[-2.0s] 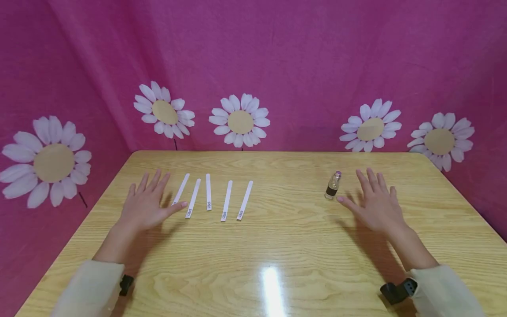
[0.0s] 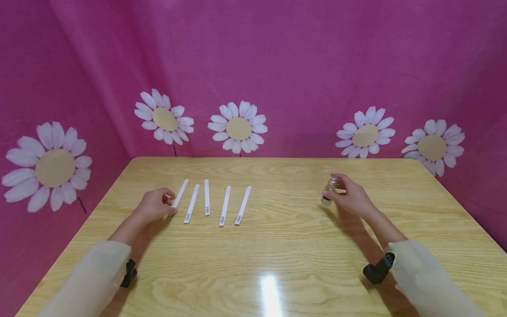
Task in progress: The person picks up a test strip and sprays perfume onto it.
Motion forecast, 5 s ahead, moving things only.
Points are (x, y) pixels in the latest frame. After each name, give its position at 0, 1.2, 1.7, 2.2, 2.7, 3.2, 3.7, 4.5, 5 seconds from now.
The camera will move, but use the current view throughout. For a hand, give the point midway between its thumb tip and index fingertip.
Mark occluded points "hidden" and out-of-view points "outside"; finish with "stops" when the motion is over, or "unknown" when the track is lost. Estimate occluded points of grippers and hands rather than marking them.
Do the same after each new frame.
small glass perfume bottle: (330, 191) (328, 190) (330, 186) (323, 184) (317, 183) (309, 184) (301, 184) (292, 186) (293, 187)
white paper test strip: (180, 195) (181, 195) (185, 187) (205, 183) (224, 185) (241, 188) (249, 191) (251, 191) (253, 192)
left hand: (183, 203) (182, 203) (188, 197) (206, 194) (223, 196) (238, 199) (245, 202) (247, 202) (249, 203)
right hand: (327, 182) (326, 185) (327, 182) (320, 180) (313, 181) (306, 180) (296, 178) (284, 179) (283, 181)

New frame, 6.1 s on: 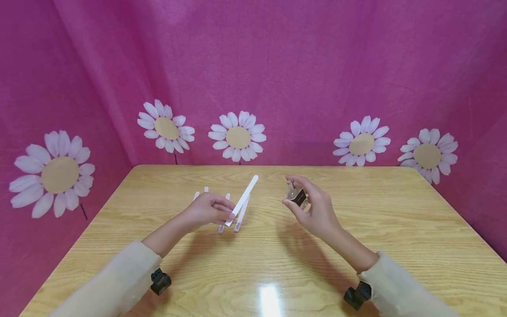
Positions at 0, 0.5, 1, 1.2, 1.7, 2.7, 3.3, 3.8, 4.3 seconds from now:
small glass perfume bottle: (296, 195) (301, 195) (310, 195) (311, 196) (313, 197) (316, 199) stops
white paper test strip: (242, 200) (227, 198) (204, 197) (196, 198) (187, 199) (179, 201) stops
white paper test strip: (196, 195) (196, 195) (196, 195) (196, 195) (196, 195) (196, 195) (196, 195) (196, 195) (191, 209)
left hand: (239, 211) (226, 210) (205, 209) (198, 209) (191, 211) (178, 209) (187, 213) (196, 218) (192, 219)
right hand: (287, 188) (294, 188) (302, 189) (304, 190) (306, 192) (310, 194) stops

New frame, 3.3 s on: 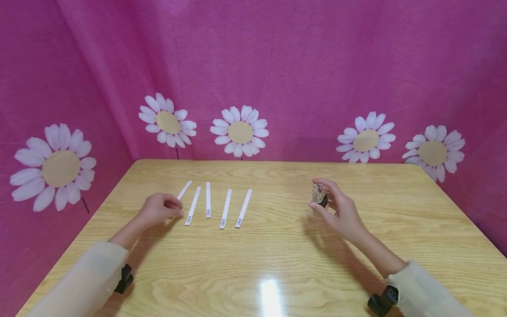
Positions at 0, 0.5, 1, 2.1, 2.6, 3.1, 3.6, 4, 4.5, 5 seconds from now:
small glass perfume bottle: (319, 196) (319, 197) (321, 198) (318, 198) (310, 197) (301, 194) (292, 193) (283, 192) (281, 194) (286, 193)
white paper test strip: (193, 205) (193, 205) (192, 205) (194, 200) (208, 199) (226, 198) (233, 198) (238, 199) stops
left hand: (189, 208) (198, 213) (194, 214) (194, 209) (211, 209) (226, 209) (233, 208) (236, 209) stops
right hand: (313, 192) (313, 193) (315, 193) (312, 193) (303, 191) (295, 188) (283, 187) (275, 186) (272, 187) (277, 185)

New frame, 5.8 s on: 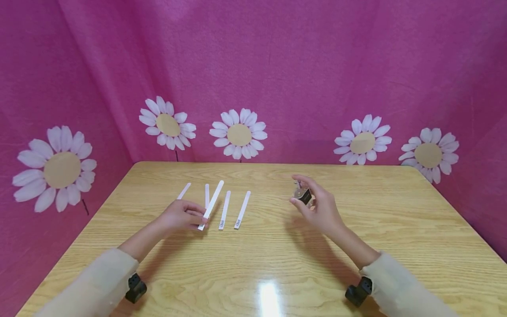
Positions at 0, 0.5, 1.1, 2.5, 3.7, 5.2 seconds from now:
small glass perfume bottle: (302, 194) (312, 195) (316, 196) (315, 199) (315, 201) (307, 199)
white paper test strip: (212, 204) (197, 205) (190, 206) (183, 225) stops
white paper test strip: (207, 197) (207, 197) (207, 197) (207, 197) (209, 200) (232, 189)
left hand: (213, 215) (201, 214) (193, 215) (196, 213) (213, 208) (225, 203)
right hand: (293, 188) (304, 187) (307, 189) (306, 193) (306, 194) (299, 193)

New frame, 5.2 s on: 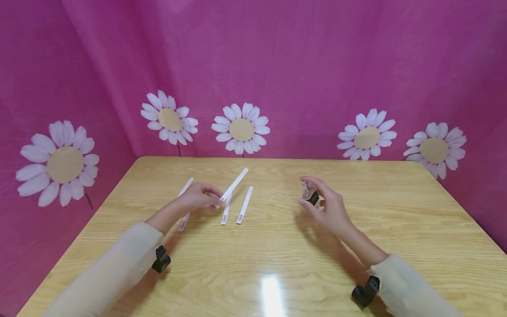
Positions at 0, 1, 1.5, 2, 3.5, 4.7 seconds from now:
small glass perfume bottle: (310, 195) (300, 183) (300, 181) (303, 183) (316, 185) (318, 186)
white paper test strip: (234, 185) (253, 183) (253, 184) (252, 185) (213, 188) (211, 190)
left hand: (227, 198) (243, 196) (244, 197) (243, 197) (214, 198) (216, 198)
right hand: (301, 189) (290, 177) (291, 175) (293, 175) (308, 178) (309, 179)

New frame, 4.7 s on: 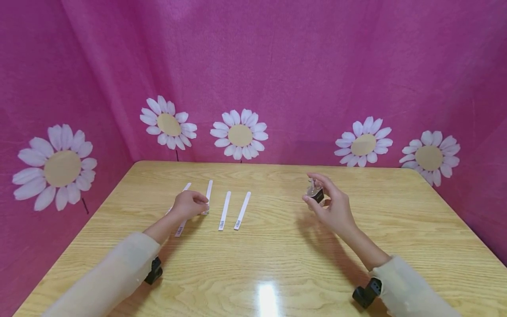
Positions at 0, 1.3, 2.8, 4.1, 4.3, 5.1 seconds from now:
small glass perfume bottle: (315, 192) (321, 197) (312, 200) (298, 196) (298, 195) (303, 197)
white paper test strip: (225, 210) (230, 212) (226, 212) (253, 199) stops
left hand: (213, 203) (221, 220) (223, 221) (250, 211) stops
right hand: (307, 185) (312, 190) (304, 192) (290, 189) stops

